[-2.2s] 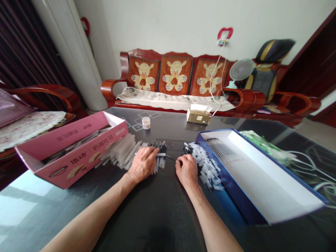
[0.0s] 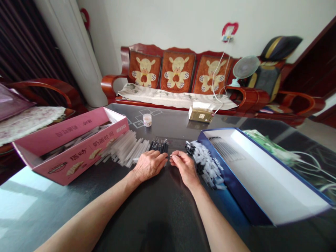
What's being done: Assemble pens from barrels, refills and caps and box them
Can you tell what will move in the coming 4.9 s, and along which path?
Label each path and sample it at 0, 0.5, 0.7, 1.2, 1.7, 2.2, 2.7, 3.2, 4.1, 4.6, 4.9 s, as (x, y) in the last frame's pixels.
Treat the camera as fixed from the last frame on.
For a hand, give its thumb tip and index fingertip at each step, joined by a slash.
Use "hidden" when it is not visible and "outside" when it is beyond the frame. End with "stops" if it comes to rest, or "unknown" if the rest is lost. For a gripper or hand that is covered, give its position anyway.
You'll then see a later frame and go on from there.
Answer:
right hand: (173, 156)/(173, 154) (183, 151)/(183, 151) (179, 152)/(178, 153) (169, 159)/(165, 156) (185, 160)/(180, 152) (183, 159)/(178, 156) (171, 157)/(172, 154) (169, 158)/(169, 155) (167, 158)/(167, 156) (170, 156)/(168, 159) (169, 155)/(166, 162)

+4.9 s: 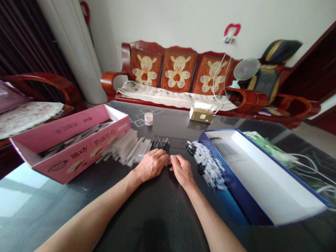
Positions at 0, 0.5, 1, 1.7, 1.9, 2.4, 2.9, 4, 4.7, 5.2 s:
translucent pen barrel: (168, 159) (168, 159) (164, 146) (161, 150) (159, 151) (160, 146) hidden hidden hidden (171, 156)
translucent pen cap: hidden hidden hidden hidden hidden hidden hidden hidden (189, 177) (177, 158)
left hand: (167, 160)/(168, 160) (167, 161)/(168, 161) (166, 158)/(165, 159) (165, 149)/(164, 141) (164, 149)/(164, 141) (160, 150)/(161, 144) (162, 155)/(165, 149) (162, 156)/(165, 150) (162, 157)/(167, 151) (167, 161)/(171, 154)
right hand: (172, 155)/(169, 161) (171, 156)/(168, 161) (178, 152)/(174, 155) (162, 168)/(161, 169) (165, 165)/(163, 168) (189, 153)/(186, 151) (187, 161)/(189, 154) (189, 156)/(189, 159) (187, 173)/(187, 176) (180, 158)/(180, 154)

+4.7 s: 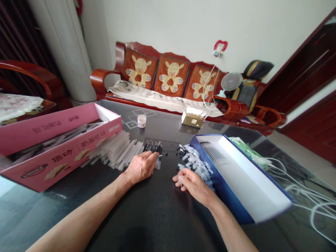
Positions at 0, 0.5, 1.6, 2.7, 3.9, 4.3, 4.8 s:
translucent pen barrel: hidden (164, 159) (162, 163) (163, 163) (230, 152) (225, 157) (209, 142)
translucent pen cap: (181, 180) (170, 162) (166, 163) (166, 163) hidden hidden hidden
left hand: (155, 160)/(160, 154) (160, 164)/(164, 157) (159, 165)/(160, 168) (158, 165)/(162, 165) (152, 156)/(159, 145) (144, 149)/(149, 142) (137, 146)/(139, 144)
right hand: (179, 176)/(179, 179) (173, 161)/(173, 158) (169, 162)/(168, 160) (167, 160)/(167, 161) (234, 155)/(231, 155) (234, 161)/(227, 159) (194, 154)/(189, 152)

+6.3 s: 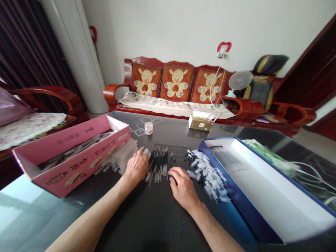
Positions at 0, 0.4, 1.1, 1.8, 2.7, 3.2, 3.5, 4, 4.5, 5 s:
translucent pen barrel: hidden (143, 149) (141, 149) (159, 156) (164, 159) hidden hidden hidden hidden (170, 165)
black ink refill: (172, 162) (172, 162) (173, 163) (175, 161) (178, 158) (182, 160) (178, 164) hidden hidden hidden
left hand: (146, 159)/(145, 162) (142, 157)/(145, 158) (137, 157)/(142, 158) (150, 157)/(153, 156) (157, 164)/(165, 157) (165, 168)/(171, 160) (166, 171)/(175, 162) (163, 167)/(171, 160) (165, 166)/(168, 158) (165, 168)/(170, 160)
right hand: (173, 177)/(167, 174) (177, 178)/(169, 175) (179, 174)/(179, 178) (177, 171)/(175, 162) (201, 159)/(196, 157) (194, 159)/(195, 159) (180, 165)/(177, 164) (184, 160)/(181, 159) (177, 159)/(175, 157) (175, 163)/(174, 160)

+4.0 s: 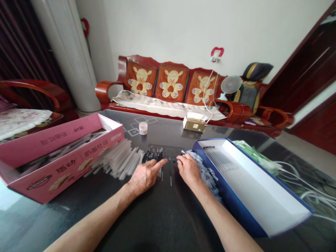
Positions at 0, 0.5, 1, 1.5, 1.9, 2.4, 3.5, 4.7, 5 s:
translucent pen barrel: hidden hidden (165, 166) (164, 167) (164, 166) (165, 168) (166, 170) (152, 159) (158, 157)
left hand: (158, 168)/(166, 161) (160, 167)/(164, 159) (160, 170)/(165, 161) (161, 170)/(163, 167) (160, 170)/(162, 169) (163, 173)/(164, 171) (162, 173)/(163, 172) (156, 156)/(157, 149) (159, 160)/(162, 159)
right hand: (179, 161)/(176, 160) (172, 160)/(170, 158) (170, 164)/(169, 161) (167, 166)/(167, 163) (168, 167)/(166, 165) (171, 169)/(168, 170) (171, 167)/(170, 176) (164, 171)/(161, 177) (183, 169)/(183, 170)

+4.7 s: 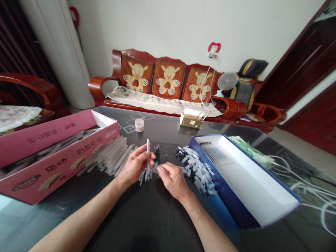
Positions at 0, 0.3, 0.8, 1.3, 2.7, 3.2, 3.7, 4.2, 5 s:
translucent pen barrel: (148, 155) (154, 154) (160, 160) (162, 164) (162, 167) (228, 143) (226, 153) (222, 155) hidden
translucent pen cap: hidden hidden (174, 157) (167, 161) hidden (223, 140) hidden hidden hidden
left hand: (152, 152)/(153, 145) (155, 156)/(158, 155) (160, 163)/(164, 161) (160, 167)/(166, 162) (159, 168)/(164, 163) (153, 164)/(162, 153) (154, 165)/(163, 156) (143, 155)/(149, 148) (133, 149)/(134, 145)
right hand: (160, 167)/(158, 173) (180, 165)/(179, 165) (176, 156)/(175, 152) (171, 158)/(170, 156) (165, 170)/(162, 170) (233, 149)/(231, 148) (232, 155)/(229, 157) (228, 154)/(224, 156) (225, 140)/(222, 137)

